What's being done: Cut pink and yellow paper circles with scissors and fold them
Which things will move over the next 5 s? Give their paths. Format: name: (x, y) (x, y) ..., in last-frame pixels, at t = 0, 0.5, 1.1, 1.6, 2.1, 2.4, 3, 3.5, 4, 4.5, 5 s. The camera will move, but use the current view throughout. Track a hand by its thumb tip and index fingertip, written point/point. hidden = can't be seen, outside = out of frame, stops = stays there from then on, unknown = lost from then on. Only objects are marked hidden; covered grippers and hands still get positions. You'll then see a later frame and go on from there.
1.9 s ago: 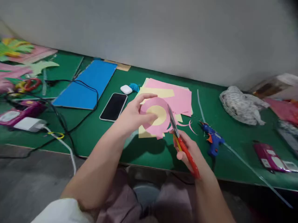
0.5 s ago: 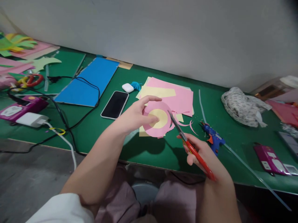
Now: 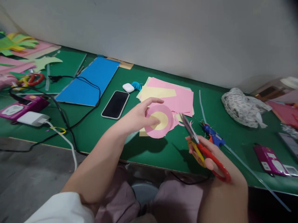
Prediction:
red and yellow handled scissors: (196, 141) (190, 135) (200, 130) (187, 138) (177, 141) (184, 138) stops
pink paper circle with yellow center: (159, 120) (173, 142) (178, 130) (160, 105) (162, 106) (169, 113) stops
left hand: (158, 121)/(163, 103) (173, 141)/(185, 124) (179, 130)/(177, 107) (162, 105)/(150, 87) (165, 107)/(150, 87) (173, 115)/(161, 93) (173, 115)/(163, 95) (174, 116)/(164, 96) stops
right hand: (202, 163)/(185, 139) (176, 140)/(181, 129) (184, 130)/(191, 125) (190, 168)/(174, 129) (179, 172)/(165, 135) (184, 162)/(171, 131) (184, 158)/(173, 134) (183, 155)/(174, 135) (182, 154)/(173, 133) (182, 159)/(171, 135) (181, 154)/(171, 134)

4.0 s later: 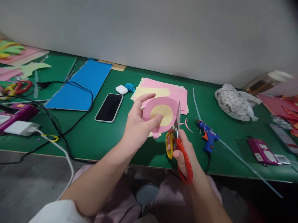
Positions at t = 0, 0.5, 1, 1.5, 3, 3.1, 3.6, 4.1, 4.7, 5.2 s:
pink paper circle with yellow center: (161, 115) (160, 114) (161, 115) (160, 115) (156, 115) (155, 115) (154, 116) (153, 116) (153, 118) (151, 119)
left hand: (164, 115)/(155, 96) (163, 116)/(155, 96) (164, 117)/(156, 97) (162, 117)/(156, 96) (156, 116)/(152, 95) (155, 116)/(152, 95) (154, 117)/(153, 95) (154, 118)/(154, 96) (153, 119)/(153, 98) (151, 119)/(153, 100)
right hand: (174, 153)/(167, 132) (174, 158)/(165, 134) (174, 153)/(166, 133) (174, 153)/(166, 135) (171, 152)/(167, 138) (171, 154)/(168, 139) (171, 155)/(167, 138) (171, 156)/(169, 141) (171, 157)/(172, 144) (171, 158)/(173, 143)

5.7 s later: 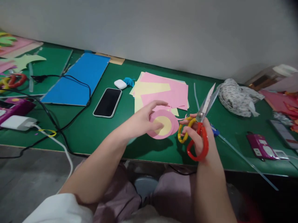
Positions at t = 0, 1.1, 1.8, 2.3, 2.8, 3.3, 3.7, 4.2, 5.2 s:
red and yellow handled scissors: (200, 120) (189, 121) (189, 121) (192, 121) (180, 130) (171, 131) (171, 131) (171, 131) (173, 129)
pink paper circle with yellow center: (162, 125) (170, 128) (171, 127) (172, 126) (153, 102) (148, 98) (150, 99) (151, 100) (158, 106)
left hand: (161, 125)/(167, 106) (173, 128)/(173, 112) (173, 128)/(173, 112) (174, 126)/(172, 109) (155, 100)/(143, 84) (152, 97)/(136, 80) (153, 97)/(140, 81) (154, 98)/(141, 82) (161, 108)/(149, 89)
right hand: (184, 126)/(190, 118) (174, 125)/(180, 120) (174, 126)/(180, 120) (176, 124)/(183, 119) (179, 148)/(169, 127) (165, 148)/(163, 133) (164, 147)/(163, 135) (164, 147)/(162, 133) (168, 142)/(163, 128)

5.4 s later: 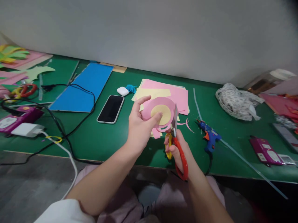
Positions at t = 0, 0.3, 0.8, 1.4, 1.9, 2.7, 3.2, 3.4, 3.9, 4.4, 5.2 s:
pink paper circle with yellow center: (160, 113) (160, 113) (159, 113) (158, 112) (156, 112) (154, 112) (153, 112) (152, 112) (152, 112) (153, 115) (158, 117)
left hand: (163, 114)/(150, 98) (164, 113)/(151, 99) (164, 112)/(151, 98) (160, 113)/(150, 97) (158, 112)/(150, 95) (157, 113)/(150, 95) (155, 112)/(149, 94) (155, 111)/(148, 95) (153, 112)/(148, 95) (155, 114)/(151, 96) (160, 117)/(156, 100)
right hand: (169, 146)/(165, 132) (170, 145)/(165, 133) (170, 144)/(166, 135) (169, 144)/(166, 137) (168, 146)/(165, 138) (168, 146)/(166, 139) (167, 147)/(166, 139) (168, 147)/(166, 140) (168, 149)/(168, 142) (175, 156)/(167, 139) (175, 152)/(168, 137)

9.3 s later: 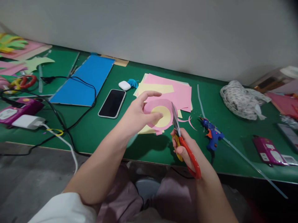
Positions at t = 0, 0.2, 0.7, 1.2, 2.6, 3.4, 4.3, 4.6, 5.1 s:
red and yellow handled scissors: (178, 134) (178, 134) (178, 135) (179, 136) (182, 140) (200, 124) (194, 123) (195, 123) (174, 136)
pink paper circle with yellow center: (160, 115) (159, 115) (158, 116) (157, 117) (154, 122) (164, 130) (176, 124) (176, 124) (151, 99)
left hand: (161, 115)/(161, 97) (161, 115)/(161, 97) (160, 116)/(160, 97) (158, 117)/(161, 98) (153, 122)/(161, 106) (162, 129)/(172, 113) (179, 125)/(174, 108) (179, 125)/(174, 109) (156, 98)/(141, 84)
right hand: (177, 148)/(170, 138) (176, 149)/(170, 138) (177, 151)/(170, 140) (179, 153)/(173, 141) (181, 157)/(178, 146) (183, 131)/(191, 123) (180, 127)/(188, 121) (179, 126)/(188, 121) (181, 162)/(165, 135)

